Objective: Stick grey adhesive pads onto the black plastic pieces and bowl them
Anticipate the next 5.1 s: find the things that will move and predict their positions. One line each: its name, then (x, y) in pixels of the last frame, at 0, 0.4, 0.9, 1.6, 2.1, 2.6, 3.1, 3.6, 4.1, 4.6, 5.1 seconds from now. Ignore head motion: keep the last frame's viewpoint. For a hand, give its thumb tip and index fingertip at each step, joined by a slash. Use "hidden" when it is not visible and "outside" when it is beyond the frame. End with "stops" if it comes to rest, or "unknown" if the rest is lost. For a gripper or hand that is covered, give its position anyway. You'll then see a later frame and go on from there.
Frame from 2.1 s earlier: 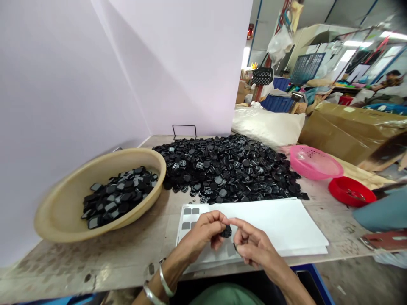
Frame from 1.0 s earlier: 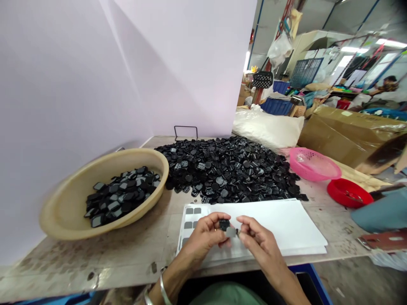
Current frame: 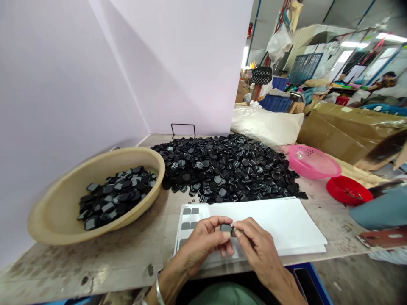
small metal blade tool: (235, 230) (235, 232) (232, 231) (227, 222) (202, 224) (202, 225) (236, 238) (231, 231) (241, 254) (242, 253) (239, 231)
black plastic piece: hidden hidden hidden hidden hidden hidden hidden hidden (218, 222) (224, 226) (225, 228)
grey adhesive pad: (193, 225) (193, 225) (193, 225) (193, 225) (193, 225) (192, 230) (229, 238) (225, 232) (226, 239) (234, 246) (231, 230)
left hand: (232, 233)/(234, 224) (225, 220)/(232, 226) (221, 217)/(231, 226) (160, 203)/(161, 191) (200, 268)/(201, 235) (198, 275)/(199, 234) (207, 191)/(208, 188) (200, 191)/(205, 194) (220, 221)/(219, 214) (228, 229)/(230, 227) (233, 239)/(231, 223)
right hand: (240, 233)/(230, 229) (236, 233)/(227, 230) (236, 232)/(227, 231) (232, 224)/(226, 227) (208, 226)/(205, 228) (201, 225)/(202, 230) (236, 235)/(238, 243) (231, 230)/(231, 235) (229, 236)/(223, 224) (232, 237)/(226, 225) (242, 234)/(233, 226)

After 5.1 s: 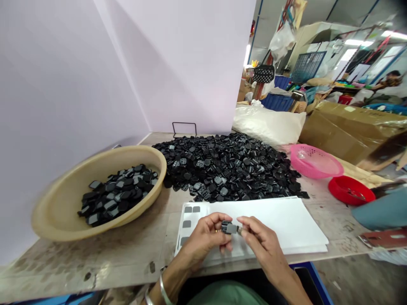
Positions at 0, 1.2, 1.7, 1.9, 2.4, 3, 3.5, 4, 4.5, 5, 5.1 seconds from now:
small metal blade tool: (240, 230) (229, 234) (211, 234) (204, 237) (201, 242) (233, 232) (232, 246) (239, 239) (236, 235) stops
black plastic piece: hidden hidden hidden hidden hidden hidden (221, 227) (221, 239) (225, 236) stops
grey adhesive pad: (233, 229) (224, 231) hidden hidden hidden hidden hidden hidden hidden hidden hidden
grey adhesive pad: (194, 241) (194, 241) (194, 241) (194, 241) (192, 244) (226, 232) (229, 247) (230, 239) (225, 235) stops
left hand: (234, 238)/(232, 222) (227, 226)/(227, 230) (136, 207)/(123, 188) (194, 247)/(195, 221) (195, 249)/(196, 222) (205, 193)/(208, 192) (230, 235)/(226, 229) (232, 252)/(228, 233) (233, 248)/(229, 230) stops
right hand: (243, 233)/(234, 225) (233, 236)/(222, 230) (219, 233)/(215, 238) (210, 237)/(206, 242) (203, 240)/(201, 245) (235, 230)/(233, 236) (232, 246)/(221, 227) (241, 241)/(232, 230) (239, 237)/(231, 236) stops

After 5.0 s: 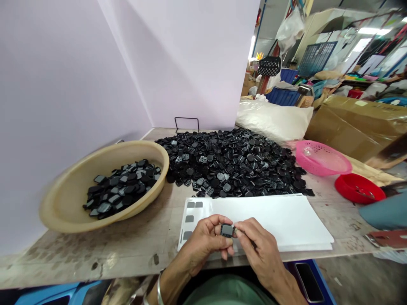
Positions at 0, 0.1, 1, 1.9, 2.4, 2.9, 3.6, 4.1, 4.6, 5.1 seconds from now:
small metal blade tool: (240, 232) (239, 231) (237, 229) (234, 232) (230, 214) (203, 211) (228, 219) (233, 220) (236, 222) (239, 259)
black plastic piece: hidden hidden hidden hidden hidden hidden hidden (198, 185) (204, 186) (227, 232)
grey adhesive pad: (199, 204) (199, 204) (199, 204) (199, 204) (199, 204) (199, 204) (221, 219) (226, 219) (229, 221) (231, 266)
left hand: (236, 242)/(232, 225) (236, 243)/(232, 225) (233, 242)/(230, 225) (233, 243)/(229, 225) (197, 216)/(201, 217) (198, 226)/(204, 232) (195, 186)/(195, 183) (203, 181)/(196, 185) (214, 187)/(210, 186) (235, 242)/(235, 226)
right hand: (242, 233)/(233, 231) (241, 233)/(233, 232) (241, 233)/(232, 229) (238, 233)/(229, 234) (233, 212)/(229, 215) (208, 205)/(206, 207) (228, 216)/(230, 224) (234, 219)/(228, 215) (236, 222)/(228, 209) (242, 261)/(224, 232)

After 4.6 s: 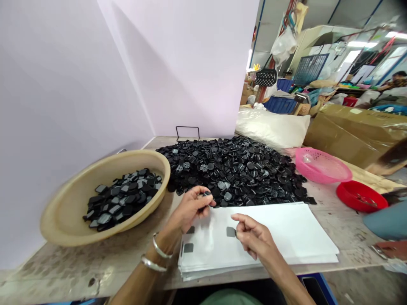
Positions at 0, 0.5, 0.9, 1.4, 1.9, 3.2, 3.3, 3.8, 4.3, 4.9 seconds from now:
small metal blade tool: (237, 233) (242, 274) (243, 235) (241, 239) (238, 240) (196, 230) (196, 230) (220, 238) (231, 241) (232, 264)
black plastic piece: (205, 196) (228, 244) (227, 239) (228, 238) (227, 239) hidden hidden hidden hidden hidden
black plastic piece: hidden hidden hidden hidden hidden hidden hidden hidden (199, 194) (214, 228)
grey adhesive pad: (231, 232) (234, 281) (233, 234) (228, 237) (227, 238) hidden hidden hidden hidden hidden
grey adhesive pad: (191, 230) (191, 230) (191, 230) (191, 230) (191, 230) (191, 230) (190, 231) (212, 238) (225, 240) (224, 266)
left hand: (215, 197)/(211, 195) (237, 255)/(236, 238) (235, 250)/(230, 232) (234, 250)/(231, 232) (234, 246)/(230, 232) (193, 246)/(193, 221) (192, 246)/(193, 221) (188, 204)/(188, 198) (203, 196)/(204, 195) (216, 224)/(218, 223)
right hand: (238, 233)/(229, 220) (245, 276)/(226, 244) (245, 238)/(237, 234) (241, 240)/(231, 236) (240, 241)/(232, 242) (201, 231)/(197, 233) (199, 230)/(196, 232) (219, 235)/(222, 244) (233, 239)/(227, 235) (231, 261)/(221, 234)

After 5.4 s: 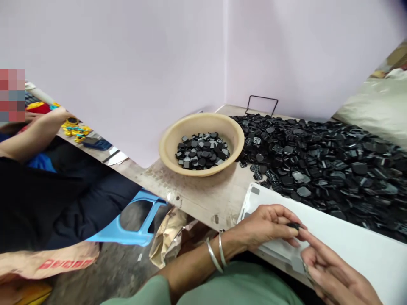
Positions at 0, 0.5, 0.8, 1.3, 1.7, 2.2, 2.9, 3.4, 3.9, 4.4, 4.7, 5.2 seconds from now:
small metal blade tool: (311, 255) (316, 252) (320, 251) (322, 249) (323, 249) (318, 247) (309, 229) (256, 217) (257, 222) (303, 238) (308, 234) (309, 238)
black plastic piece: (293, 227) (292, 237) (297, 238) (305, 242) (306, 241) (302, 239) hidden hidden hidden hidden hidden hidden
grey adhesive pad: (295, 266) (292, 278) (307, 242) (310, 242) (310, 241) (305, 239) hidden hidden hidden hidden hidden hidden
grey adhesive pad: (248, 213) (248, 213) (248, 213) (248, 213) (248, 213) (248, 213) (248, 213) (248, 213) (247, 219) (292, 233) (297, 229) (298, 232)
left hand: (308, 238)/(304, 228) (308, 260)/(309, 238) (306, 256)/(309, 238) (316, 260)/(318, 243) (315, 259)/(317, 242) (313, 257)/(314, 240) (261, 189)/(258, 188) (256, 205)/(254, 206) (258, 204)/(253, 205) (262, 173)/(259, 171) stops

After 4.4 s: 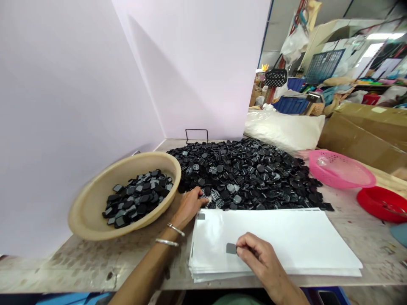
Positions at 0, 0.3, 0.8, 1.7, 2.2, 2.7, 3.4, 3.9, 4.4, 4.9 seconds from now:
small metal blade tool: (238, 248) (241, 241) (243, 245) (246, 246) (246, 246) (258, 237) (252, 246) (249, 246) (247, 248) (237, 230)
black plastic piece: hidden hidden hidden hidden hidden (217, 203) (240, 248) (240, 245) (240, 248) hidden
black plastic piece: hidden hidden hidden hidden hidden hidden (227, 246) (227, 245) (224, 244) (118, 182)
grey adhesive pad: (231, 248) (234, 241) (236, 244) (238, 244) (238, 245) (251, 233) (242, 244) (240, 244) (240, 247) hidden
left hand: (207, 198)/(203, 197) (206, 200)/(205, 198) (205, 199)/(204, 197) (204, 199)/(205, 197) (205, 199)/(207, 197) (219, 201)/(219, 200) (246, 261)/(247, 241) (247, 256)/(247, 241) (243, 241)/(245, 242) (132, 180)/(126, 168)
right hand: (238, 246)/(240, 256) (241, 240)/(242, 250) (243, 244)/(244, 252) (246, 244)/(246, 253) (246, 244)/(246, 253) (261, 237)/(255, 239) (257, 249)/(247, 247) (254, 249)/(245, 247) (252, 249)/(242, 248) (243, 231)/(236, 231)

